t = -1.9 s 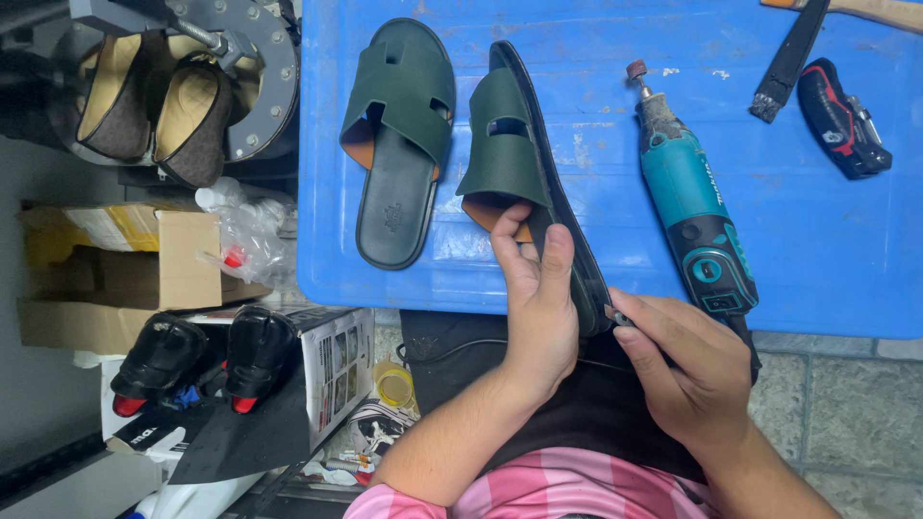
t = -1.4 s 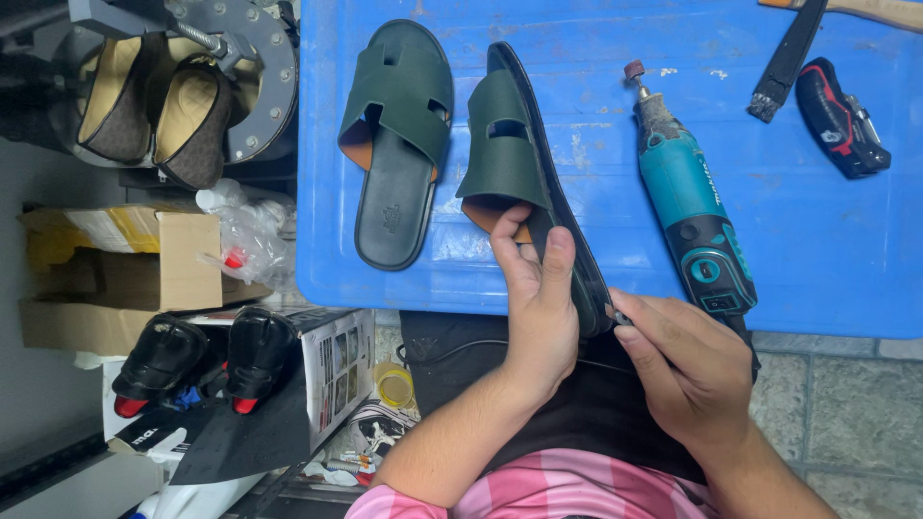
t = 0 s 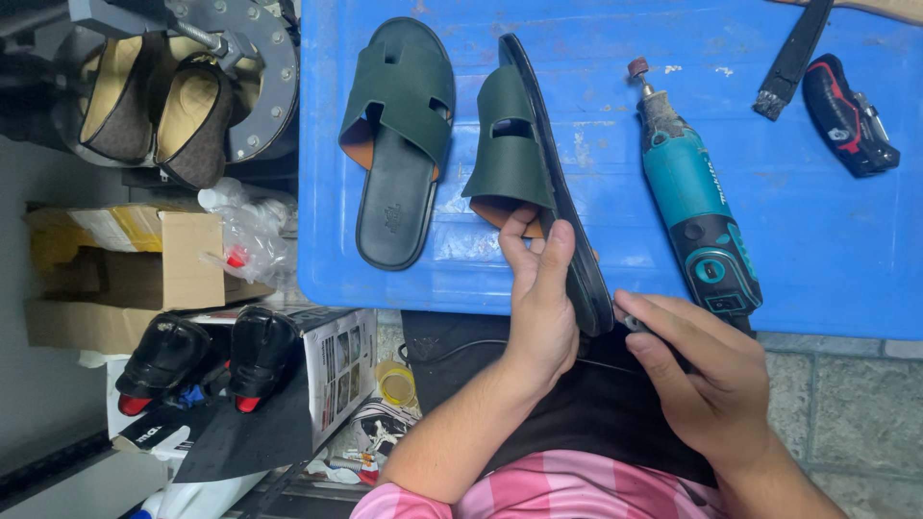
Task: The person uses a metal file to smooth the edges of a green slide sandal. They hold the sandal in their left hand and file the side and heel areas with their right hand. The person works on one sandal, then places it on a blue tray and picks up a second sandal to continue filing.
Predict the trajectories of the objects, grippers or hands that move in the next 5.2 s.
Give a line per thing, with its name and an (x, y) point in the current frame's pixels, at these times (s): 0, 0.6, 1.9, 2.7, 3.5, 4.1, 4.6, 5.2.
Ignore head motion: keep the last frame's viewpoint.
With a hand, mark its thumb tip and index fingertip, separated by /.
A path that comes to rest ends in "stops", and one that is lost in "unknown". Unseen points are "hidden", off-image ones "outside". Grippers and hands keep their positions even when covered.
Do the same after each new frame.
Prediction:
green slide sandal: (532, 182) (523, 182) (531, 177) (534, 159) (525, 168) (537, 253) (544, 270) (515, 296)
small metal file tool: (637, 326) (625, 328) (663, 334) (629, 317) (604, 312) (655, 423) (640, 454) (633, 458)
left hand: (552, 225)/(540, 200) (543, 237)/(526, 202) (576, 211)/(547, 221) (557, 173)/(557, 197) (547, 179)/(554, 206) (560, 253)/(554, 280) (553, 342)/(534, 319) (561, 361)/(517, 300)
right hand: (634, 333)/(629, 294) (626, 334)/(620, 300) (597, 326)/(622, 284) (609, 319)/(615, 287) (600, 317)/(602, 286) (585, 411)/(613, 369) (581, 430)/(604, 400) (628, 464)/(636, 438)

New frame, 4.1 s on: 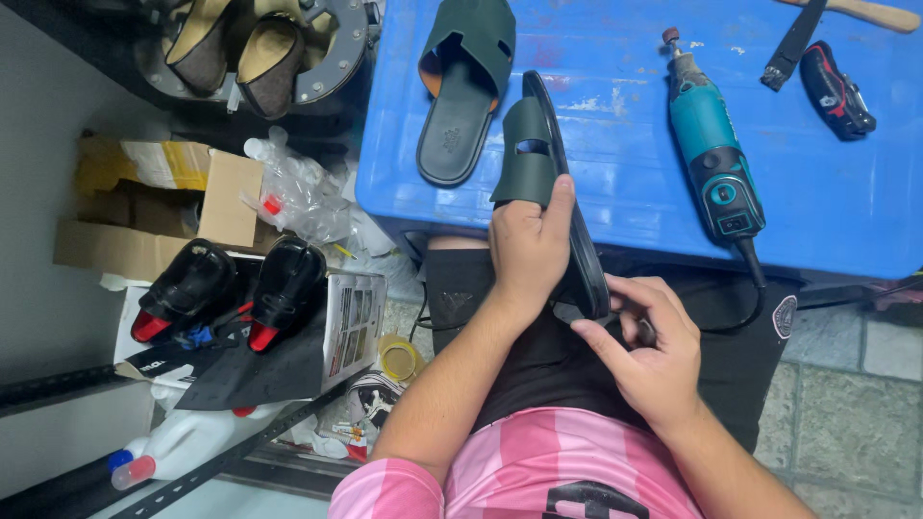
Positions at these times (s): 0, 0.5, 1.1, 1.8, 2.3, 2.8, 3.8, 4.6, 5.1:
green slide sandal: (548, 185) (551, 214) (529, 219) (521, 223) (518, 224) (517, 222) (521, 220) (526, 221) (530, 221)
small metal file tool: (642, 327) (629, 356) (623, 353) (618, 357) (615, 355) stops
left hand: (567, 179)/(560, 213) (557, 269)/(539, 266) (565, 266)/(528, 233) (542, 273)/(521, 237) (543, 277)/(519, 242) (548, 277)/(519, 242) (552, 280)/(523, 240) (555, 283)/(529, 242) (558, 284)/(532, 242)
right hand: (582, 323)/(607, 282) (578, 342)/(599, 309) (619, 360)/(625, 333) (613, 359)/(612, 332) stops

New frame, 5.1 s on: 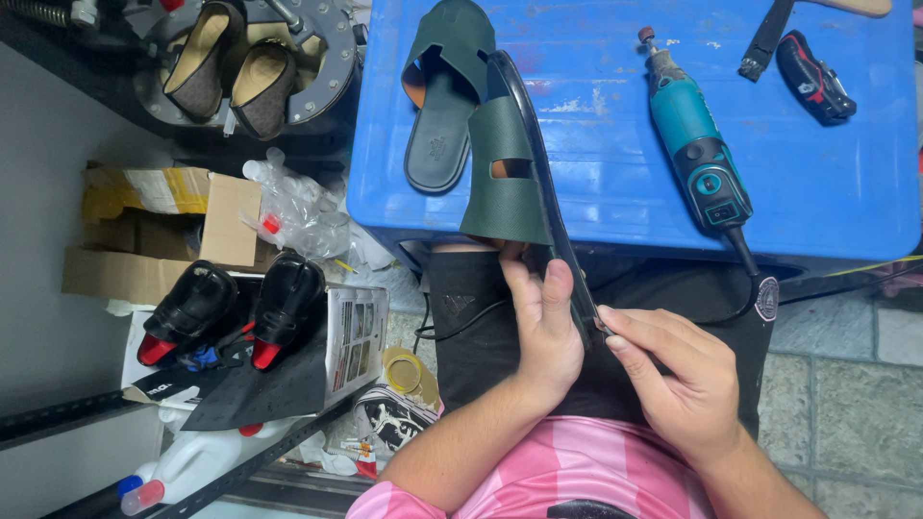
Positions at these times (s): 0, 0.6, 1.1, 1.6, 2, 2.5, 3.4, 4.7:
green slide sandal: (528, 203) (532, 202) (533, 203) (536, 203) (537, 203) (539, 204) (541, 207) (546, 211)
left hand: (557, 266)/(531, 226) (558, 269)/(534, 226) (557, 270)/(540, 231) (560, 271)/(543, 235) (560, 271)/(541, 231) (560, 271)/(545, 234) (563, 276)/(547, 237) (568, 288)/(550, 244)

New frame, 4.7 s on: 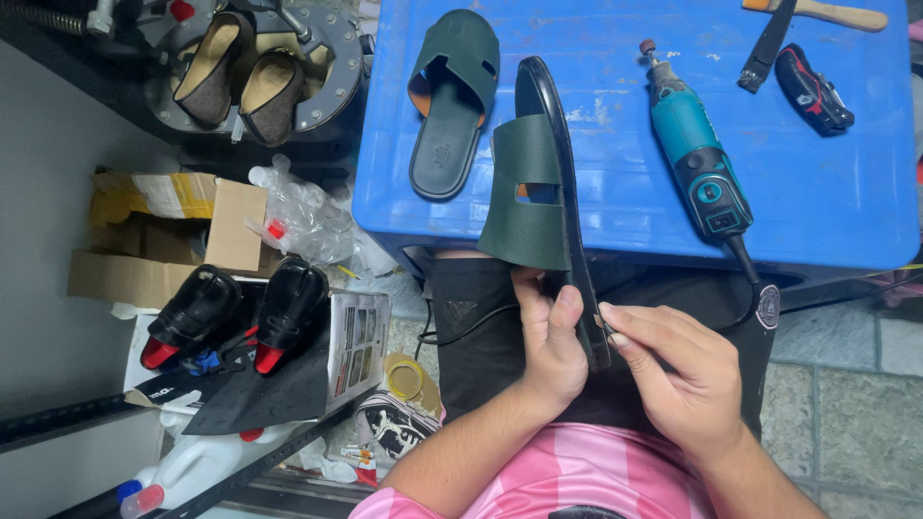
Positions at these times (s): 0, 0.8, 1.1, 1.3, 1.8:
small metal file tool: (614, 332) (614, 328) (614, 328) (613, 328) (609, 312)
right hand: (614, 334)/(611, 309) (616, 331)/(612, 303) (617, 329)/(613, 304) (615, 329)/(613, 303) (611, 315)/(607, 287)

